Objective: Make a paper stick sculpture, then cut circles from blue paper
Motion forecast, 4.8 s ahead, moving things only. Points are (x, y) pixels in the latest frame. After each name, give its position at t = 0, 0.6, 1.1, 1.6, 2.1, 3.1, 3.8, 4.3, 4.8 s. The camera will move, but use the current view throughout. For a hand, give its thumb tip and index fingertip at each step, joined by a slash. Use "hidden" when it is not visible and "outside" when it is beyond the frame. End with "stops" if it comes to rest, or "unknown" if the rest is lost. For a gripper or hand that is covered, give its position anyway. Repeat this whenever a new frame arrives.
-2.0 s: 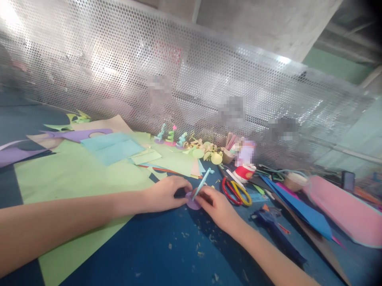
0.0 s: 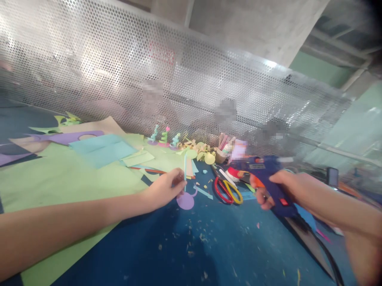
light blue paper stick: (185, 169) (183, 169) (184, 171) (184, 171) (184, 172) (195, 185) (190, 180) stops
dark blue glue gun: (267, 180) (213, 195) (209, 193) (209, 194) (209, 194) (271, 200) (269, 213) (268, 223) (266, 226)
left hand: (186, 182)/(183, 184) (183, 181)/(179, 183) (183, 183)/(181, 186) (183, 184)/(181, 186) (183, 184)/(181, 186) (186, 196)/(184, 197) (186, 194)/(182, 194) (186, 196)/(182, 194) (181, 189)/(184, 192)
right hand: (266, 174)/(265, 196) (204, 195)/(215, 213) (201, 196)/(213, 212) (201, 199)/(214, 214) (201, 198)/(215, 213) (255, 202)/(270, 207) unknown

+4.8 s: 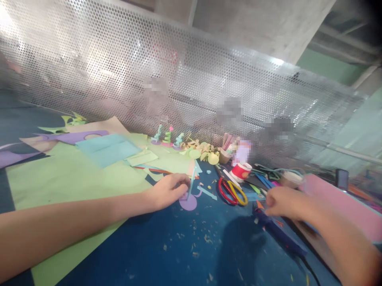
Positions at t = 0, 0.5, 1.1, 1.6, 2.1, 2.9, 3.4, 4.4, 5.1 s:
light blue paper stick: (192, 181) (196, 182) (200, 187) (199, 185) (195, 182) (198, 183) (198, 183) (192, 181) (191, 182)
left hand: (185, 189)/(188, 192) (189, 191)/(191, 193) (188, 186)/(189, 190) (187, 183)/(187, 189) (186, 182)/(186, 189) (181, 173)/(186, 181) (195, 195)/(194, 189) (188, 191)/(189, 186) (187, 191)/(187, 192)
right hand: (260, 214)/(264, 209) (190, 195)/(189, 196) (187, 196)/(188, 199) (189, 193)/(188, 192) (190, 193)/(189, 196) (212, 181)/(204, 188) (208, 181)/(204, 190) (196, 187)/(194, 191) (194, 188)/(192, 191)

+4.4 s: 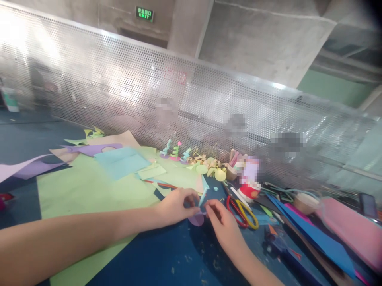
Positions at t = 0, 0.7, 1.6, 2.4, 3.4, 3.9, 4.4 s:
left hand: (199, 210)/(199, 204) (197, 210)/(197, 211) (197, 209)/(196, 210) (196, 209)/(198, 210) (194, 188)/(196, 200) (196, 190)/(197, 204) (197, 201)/(200, 204)

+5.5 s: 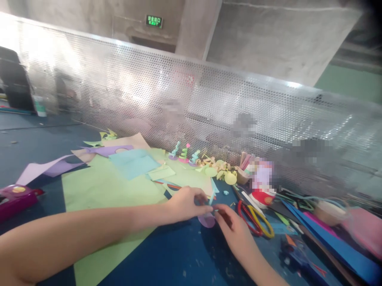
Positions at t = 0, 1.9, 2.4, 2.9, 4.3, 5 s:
light blue paper stick: (212, 199) (220, 201) (238, 215) stops
light blue paper sheet: (133, 164) (166, 161) (131, 161) stops
large light green paper sheet: (110, 207) (110, 207) (110, 207) hidden (173, 242) (176, 239)
left hand: (210, 208)/(207, 204) (166, 154)/(167, 155) (127, 143)/(125, 140) (159, 159)/(159, 157) outside (154, 281)/(157, 276)
right hand: (216, 212)/(212, 209) (221, 214)/(223, 209) (216, 220)/(224, 227) unknown

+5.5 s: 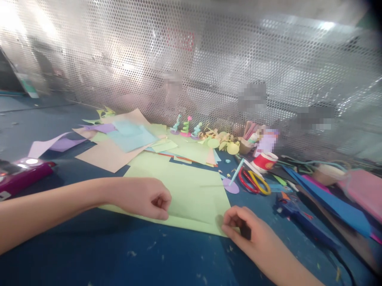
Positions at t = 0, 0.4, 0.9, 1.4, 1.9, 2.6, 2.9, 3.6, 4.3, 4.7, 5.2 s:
left hand: (165, 215)/(158, 218) (164, 217)/(157, 217) (202, 277)/(219, 238) (201, 275)/(218, 235) (201, 280)/(217, 237) (159, 243)/(179, 235) (151, 233)/(167, 232) (134, 214)/(144, 215) (127, 215)/(139, 217) (120, 212)/(136, 210) (109, 208)/(122, 205)
right hand: (225, 225)/(226, 228) (227, 226)/(227, 229) (227, 228)/(222, 230) (239, 241)/(220, 236) (255, 246)/(235, 243) (212, 252)/(186, 237) (200, 252)/(175, 236) (178, 248)/(155, 233) (167, 242)/(143, 227) (155, 241)/(135, 221) (147, 238)/(127, 220)

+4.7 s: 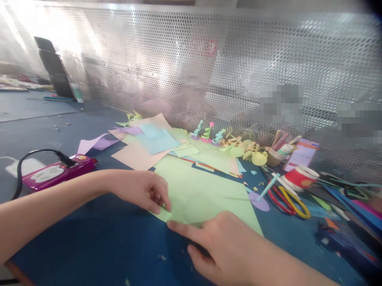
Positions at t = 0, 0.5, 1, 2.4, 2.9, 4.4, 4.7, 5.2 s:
left hand: (159, 215)/(172, 215) (149, 209)/(159, 208) (141, 202)/(147, 205) (128, 198)/(136, 199) (148, 208)/(148, 205) (150, 209)/(149, 212) (148, 210)/(148, 212) (158, 221)/(160, 212)
right hand: (194, 251)/(172, 226) (186, 246)/(164, 223) (183, 243)/(161, 221) (164, 229)/(147, 215) (185, 226)/(166, 210) (168, 215)/(171, 223) (166, 216)/(172, 223) (168, 216)/(171, 217)

